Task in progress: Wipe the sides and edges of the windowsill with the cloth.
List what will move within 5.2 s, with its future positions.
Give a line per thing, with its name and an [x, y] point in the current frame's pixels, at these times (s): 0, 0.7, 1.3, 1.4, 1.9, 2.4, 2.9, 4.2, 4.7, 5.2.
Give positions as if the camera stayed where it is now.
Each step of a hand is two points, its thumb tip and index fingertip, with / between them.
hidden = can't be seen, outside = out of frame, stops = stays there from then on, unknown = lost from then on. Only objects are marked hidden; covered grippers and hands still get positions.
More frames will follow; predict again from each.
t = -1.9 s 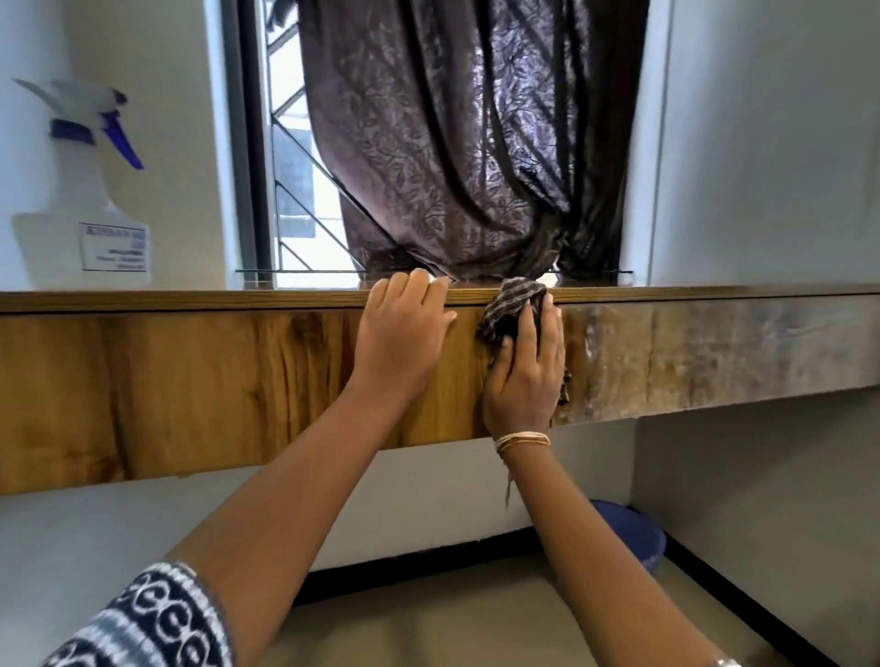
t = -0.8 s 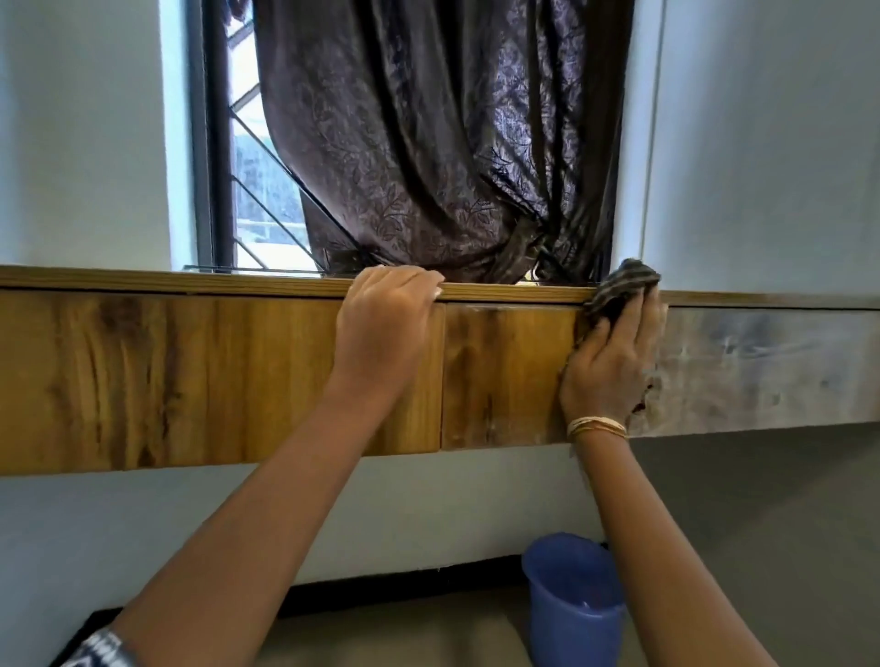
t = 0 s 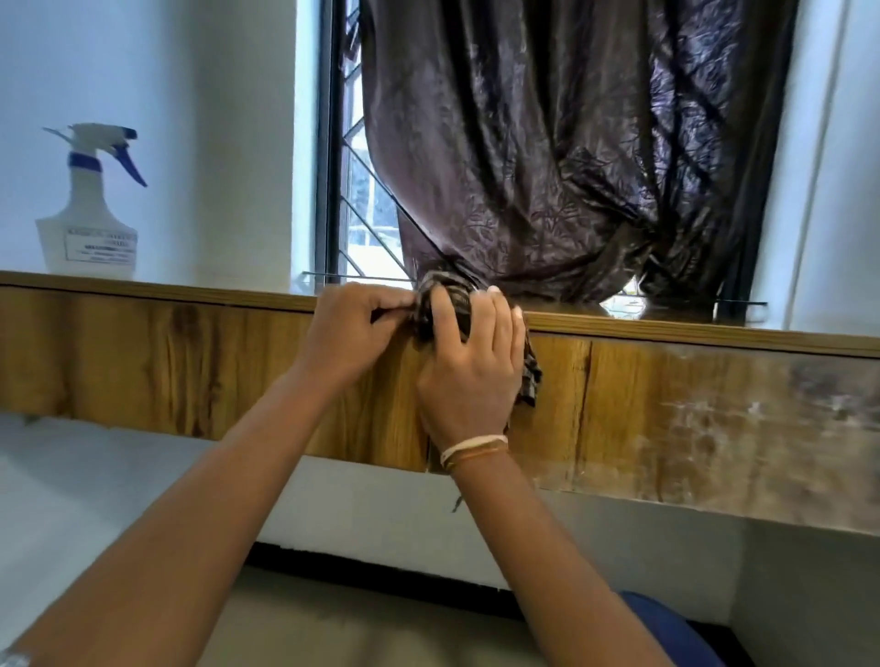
dark checkered cloth: [457, 303] [447, 305] [605, 321] [665, 327] outside outside outside outside outside [853, 414]
left hand: [406, 305]/[420, 284] [401, 311]/[412, 293] [537, 322]/[547, 301] [594, 328]/[606, 306] [779, 329]/[782, 318] outside outside outside outside [847, 342]/outside
right hand: [465, 331]/[455, 293] [457, 331]/[447, 291] [614, 343]/[609, 304] [690, 348]/[686, 306] outside outside outside outside outside outside

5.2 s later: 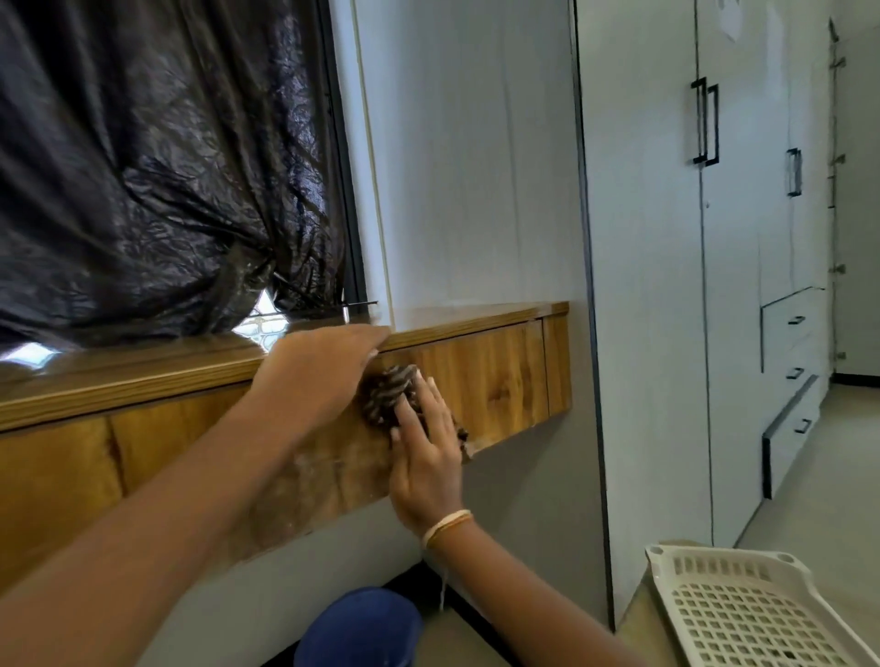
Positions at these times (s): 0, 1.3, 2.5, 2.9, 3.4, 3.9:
dark checkered cloth: [392, 395] [226, 458] [338, 414] [505, 374] [562, 380] [559, 364]
left hand: [362, 346]/[382, 322] [1, 433]/[71, 366] [5, 526]/outside [364, 457]/[335, 325] [422, 432]/[393, 330] [427, 427]/[393, 329]
right hand: [417, 414]/[414, 378] [210, 515]/[227, 458] [326, 453]/[340, 414] [494, 394]/[509, 376] [546, 384]/[558, 373] [553, 379]/[564, 365]

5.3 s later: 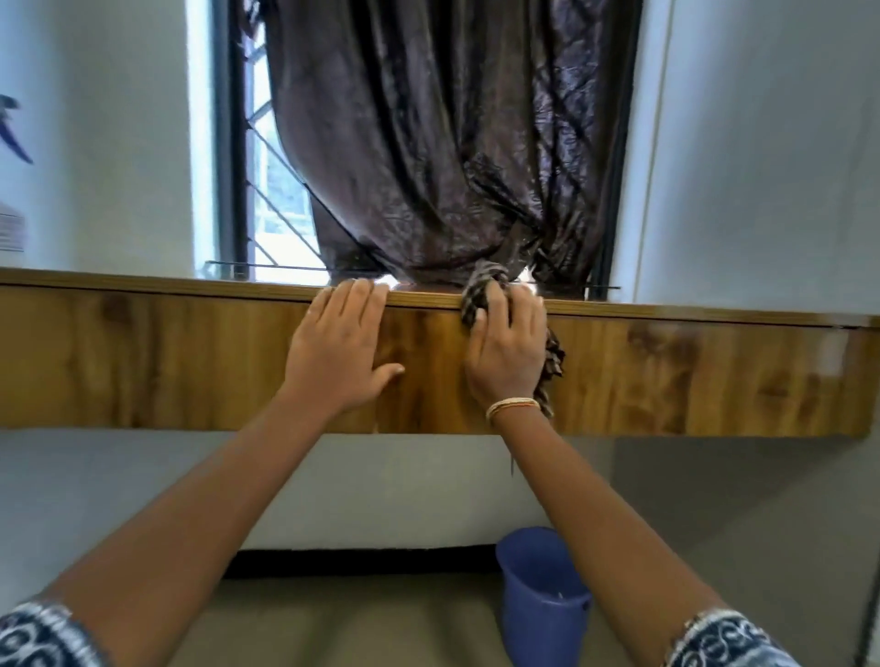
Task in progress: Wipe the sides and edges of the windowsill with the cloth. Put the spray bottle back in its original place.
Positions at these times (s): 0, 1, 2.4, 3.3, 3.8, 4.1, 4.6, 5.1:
dark checkered cloth: [495, 292] [290, 466] [26, 455] [126, 236] [132, 298] stops
white spray bottle with blue trigger: [8, 206] [8, 206] [8, 206] [8, 206] [8, 206] outside [13, 167] [266, 135]
left hand: [404, 366]/[379, 288] [261, 457]/[263, 440] outside [105, 187]/[98, 215] [53, 236]/[47, 248] outside outside [267, 152]/[233, 173]
right hand: [488, 314]/[495, 292] [300, 449]/[286, 425] [65, 377]/outside [125, 185]/[159, 220] [147, 241]/[201, 259] outside/[8, 209] outside/[28, 179] [262, 114]/[279, 136]

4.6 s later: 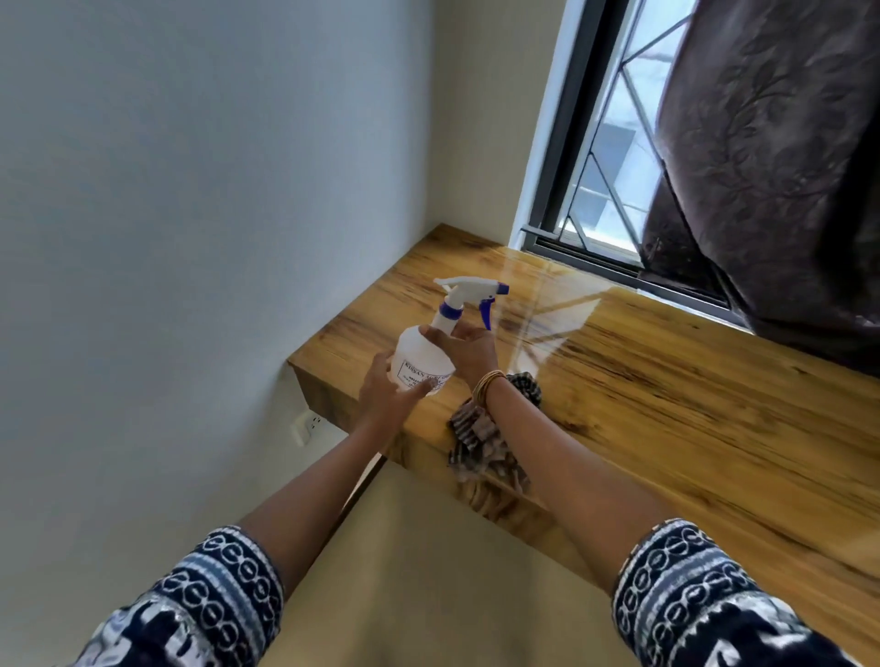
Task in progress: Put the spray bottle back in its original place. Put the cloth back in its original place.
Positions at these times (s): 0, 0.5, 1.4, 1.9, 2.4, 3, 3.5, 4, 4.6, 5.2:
dark checkered cloth: [484, 437] [484, 437] [484, 437] [484, 437] [484, 437] [484, 437] [484, 437] [484, 437] [498, 422] [556, 497]
white spray bottle with blue trigger: [433, 344] [666, 470] outside outside outside outside stops
left hand: [432, 380]/[396, 352] [659, 521]/[610, 458] outside outside outside outside outside [551, 563]/[560, 560] [479, 430]/[462, 399] [558, 451]/[549, 463]
right hand: [422, 329]/[436, 330] [670, 450]/[676, 451] outside outside outside outside outside [603, 572]/[599, 565] [487, 406]/[528, 415] [563, 513]/[564, 507]

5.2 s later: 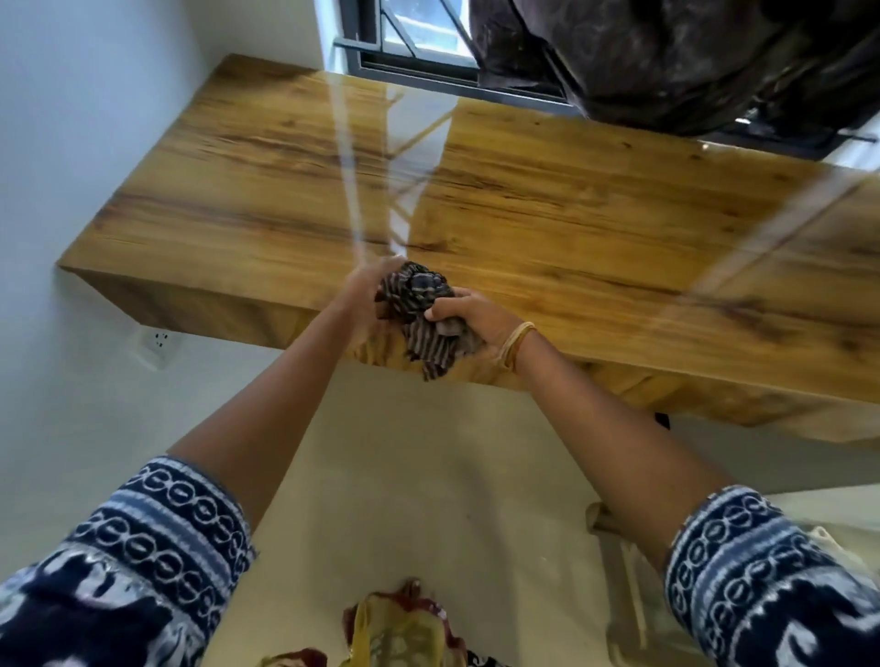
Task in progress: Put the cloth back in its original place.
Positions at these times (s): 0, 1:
dark checkered cloth: [424, 314] [850, 633]
left hand: [408, 263]/[408, 283] outside
right hand: [425, 319]/[425, 313] outside

